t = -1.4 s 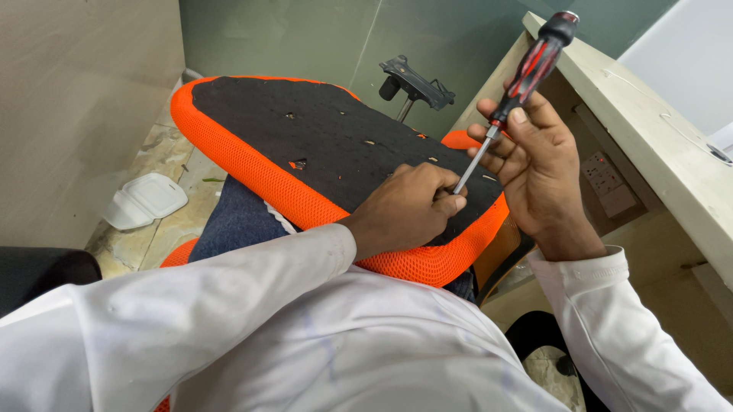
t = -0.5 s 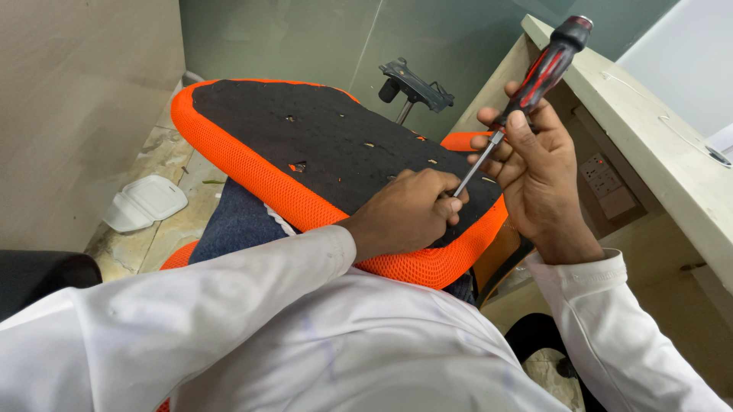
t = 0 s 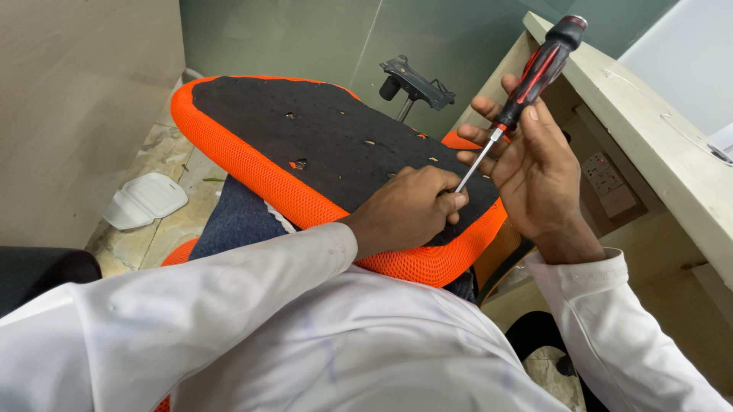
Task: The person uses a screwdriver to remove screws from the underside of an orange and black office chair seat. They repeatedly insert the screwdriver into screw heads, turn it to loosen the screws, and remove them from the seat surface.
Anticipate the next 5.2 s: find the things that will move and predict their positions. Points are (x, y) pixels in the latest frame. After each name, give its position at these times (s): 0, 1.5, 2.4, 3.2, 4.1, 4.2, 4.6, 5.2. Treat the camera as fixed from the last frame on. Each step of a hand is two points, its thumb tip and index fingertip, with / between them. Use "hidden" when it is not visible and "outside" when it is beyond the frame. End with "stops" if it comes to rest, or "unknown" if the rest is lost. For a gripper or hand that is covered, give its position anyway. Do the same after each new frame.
left hand: (466, 193)/(450, 215) (466, 195)/(451, 218) (460, 196)/(459, 209) (449, 204)/(451, 218) (457, 202)/(452, 217) (457, 203)/(453, 215) (460, 194)/(454, 215) (479, 192)/(466, 183)
right hand: (534, 112)/(507, 82) (512, 115)/(506, 83) (507, 118)/(509, 84) (505, 119)/(522, 91) (519, 113)/(495, 88) (522, 117)/(497, 90) (519, 111)/(506, 79) (512, 118)/(522, 93)

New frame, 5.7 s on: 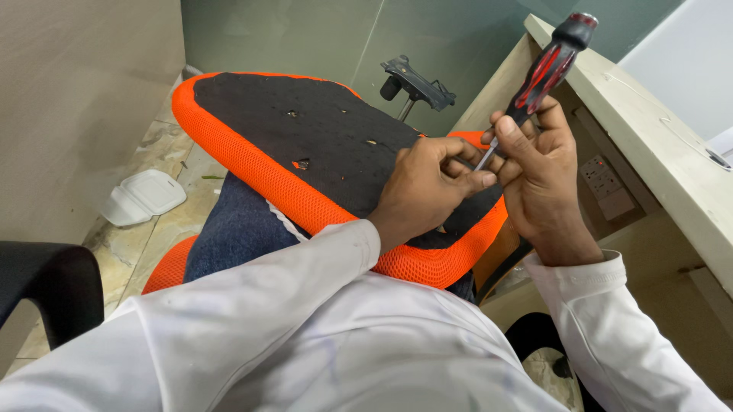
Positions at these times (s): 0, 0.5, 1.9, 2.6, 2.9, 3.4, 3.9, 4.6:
red and black screwdriver: (525, 104) (516, 105) (529, 114) (532, 119) (531, 125) (521, 115) stops
left hand: (492, 179)/(480, 167) (484, 169)/(490, 166) (486, 189)/(480, 179) (489, 176)/(500, 161) (478, 206)/(474, 190) (474, 188)/(484, 186) (477, 194)/(480, 188) (475, 209)/(469, 202)
right hand: (507, 124)/(520, 103) (531, 114)/(514, 94) (515, 115)/(508, 99) (502, 129)/(527, 112) (529, 116)/(519, 96) (522, 118)/(527, 104) (541, 114)/(515, 99) (539, 123)/(513, 91)

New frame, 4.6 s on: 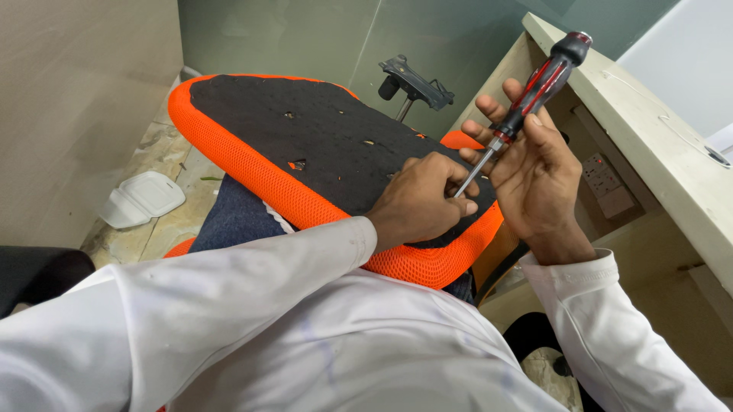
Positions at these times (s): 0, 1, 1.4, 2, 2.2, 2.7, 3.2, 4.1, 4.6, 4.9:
left hand: (473, 207)/(467, 201) (471, 182)/(478, 177) (490, 186)/(481, 178) (471, 176)/(481, 171) (483, 186)/(477, 170) (471, 177)/(489, 165) (475, 182)/(481, 170) (478, 183)/(483, 182) (473, 178)/(486, 169) (480, 186)/(480, 180)
right hand: (536, 121)/(510, 89) (543, 113)/(515, 88) (508, 119)/(519, 95) (523, 117)/(515, 86) (515, 117)/(519, 96) (539, 111)/(516, 93) (516, 120)/(512, 91) (513, 115)/(508, 100) (511, 122)/(515, 102) (511, 121)/(510, 105)

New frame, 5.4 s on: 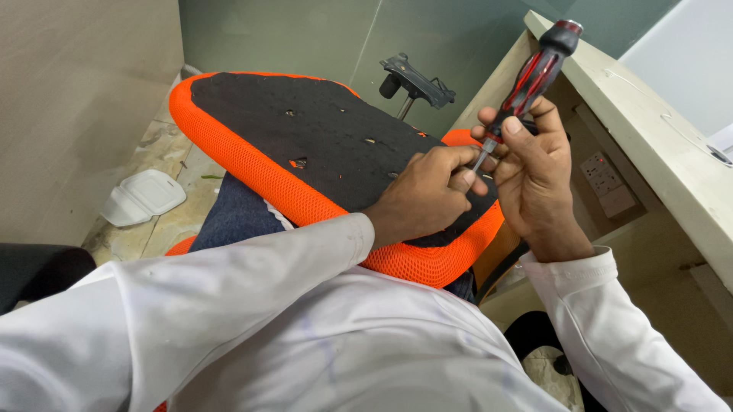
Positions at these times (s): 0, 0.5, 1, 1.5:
red and black screwdriver: (514, 108) (521, 112) (530, 114) (530, 117)
right hand: (513, 122)/(519, 99) (544, 117)/(511, 93) (516, 123)/(528, 100) (557, 113)/(523, 83)

